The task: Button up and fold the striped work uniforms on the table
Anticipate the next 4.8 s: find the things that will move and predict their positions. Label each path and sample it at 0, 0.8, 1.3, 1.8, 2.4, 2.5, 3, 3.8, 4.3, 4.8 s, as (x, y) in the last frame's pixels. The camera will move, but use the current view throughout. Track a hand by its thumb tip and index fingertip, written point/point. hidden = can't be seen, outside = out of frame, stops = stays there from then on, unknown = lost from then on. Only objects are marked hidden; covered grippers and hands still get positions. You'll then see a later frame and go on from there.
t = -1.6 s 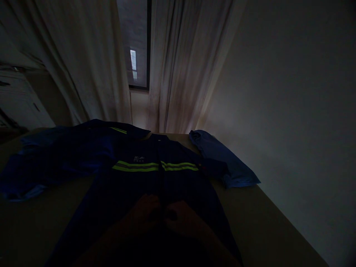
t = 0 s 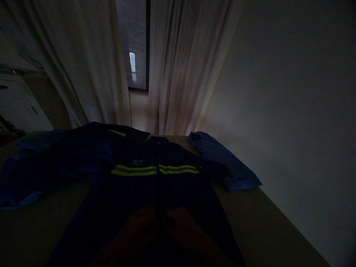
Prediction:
navy work shirt with neon green stripes: (158, 198) (158, 198) (158, 197) (159, 197) (159, 198) (159, 198) (158, 197) (156, 200) (156, 202) (157, 205)
left hand: (155, 226)/(156, 228) (152, 227)/(153, 229) (154, 228)/(154, 230) (155, 225)/(161, 222) (154, 235)/(159, 232) (155, 235)/(159, 232) (155, 227)/(155, 225) (157, 219)/(157, 219) stops
right hand: (166, 228)/(159, 226) (166, 228)/(160, 226) (165, 228)/(161, 228) (164, 227)/(161, 225) (165, 228)/(162, 224) (165, 229)/(161, 224) (162, 227)/(159, 225) (163, 216)/(160, 215) (162, 220)/(161, 219) (162, 217)/(162, 217)

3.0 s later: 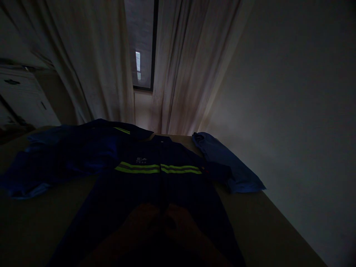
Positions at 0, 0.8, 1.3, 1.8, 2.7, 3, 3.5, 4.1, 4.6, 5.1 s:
navy work shirt with neon green stripes: (161, 196) (158, 198) (159, 201) (159, 203) (158, 201) (159, 186) (158, 192) (159, 193) stops
left hand: (157, 225)/(156, 223) (158, 217)/(159, 217) (158, 217)/(158, 216) (157, 216)/(159, 217) (155, 210)/(158, 193) (156, 193)/(158, 180) (149, 196)/(157, 190) (156, 208)/(161, 197) (157, 215)/(161, 209) (159, 219)/(164, 216)
right hand: (164, 225)/(161, 223) (165, 214)/(162, 213) (164, 218)/(163, 217) (164, 216)/(164, 216) (164, 214)/(163, 198) (165, 196)/(161, 186) (168, 202)/(167, 198) (166, 215)/(159, 203) (175, 211)/(171, 206) (173, 222)/(168, 217)

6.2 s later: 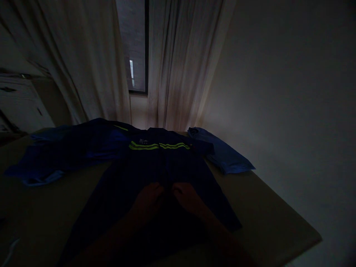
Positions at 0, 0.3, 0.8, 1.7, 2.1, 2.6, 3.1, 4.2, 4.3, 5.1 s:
navy work shirt with neon green stripes: (161, 177) (161, 177) (162, 177) (161, 177) (161, 177) (161, 177) (161, 177) (161, 179) (161, 180) (160, 199)
left hand: (161, 195)/(165, 196) (159, 196)/(164, 196) (160, 196)/(165, 196) (159, 199)/(162, 202) (161, 204)/(164, 203) (164, 198)/(166, 198) (164, 199)/(164, 200) (159, 199)/(166, 195) (158, 200)/(164, 199) (161, 263)/(171, 235)
right hand: (176, 192)/(170, 195) (174, 193)/(168, 195) (174, 196)/(167, 195) (170, 196)/(167, 195) (167, 197)/(167, 196) (170, 198)/(167, 197) (170, 198)/(168, 196) (165, 197)/(164, 187) (168, 193)/(165, 184) (171, 218)/(171, 213)

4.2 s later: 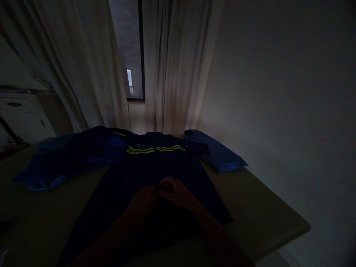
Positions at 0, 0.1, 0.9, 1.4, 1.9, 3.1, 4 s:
navy work shirt with neon green stripes: (156, 179) (157, 180) (155, 198) (159, 195) (157, 192) (152, 196) (154, 197)
left hand: (155, 198)/(162, 195) (154, 199)/(160, 198) (157, 258)/(166, 232) (142, 160)/(145, 157) (128, 153)/(128, 150) (87, 150)/(82, 157) (120, 178)/(121, 164)
right hand: (159, 195)/(159, 186) (162, 192)/(160, 184) (165, 214)/(165, 211) (175, 155)/(175, 149) (184, 149)/(180, 147) (140, 176)/(141, 167) (148, 168)/(146, 164)

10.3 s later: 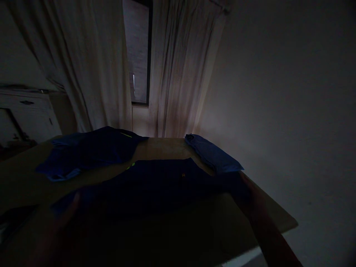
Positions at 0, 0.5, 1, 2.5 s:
navy work shirt with neon green stripes: (157, 187) (158, 184) (161, 216) (215, 156)
right hand: (223, 166)/(218, 163) (213, 188)/(214, 181) (205, 184)/(203, 172) (193, 129)/(191, 125)

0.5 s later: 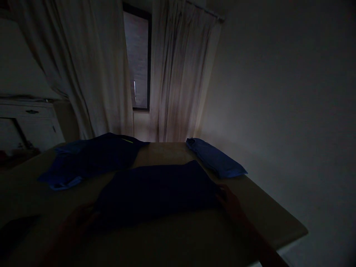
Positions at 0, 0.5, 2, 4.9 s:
navy work shirt with neon green stripes: (159, 191) (163, 226) (217, 161) (220, 169)
right hand: (216, 195)/(217, 187) (207, 191)/(205, 177) (193, 134)/(191, 130) unknown

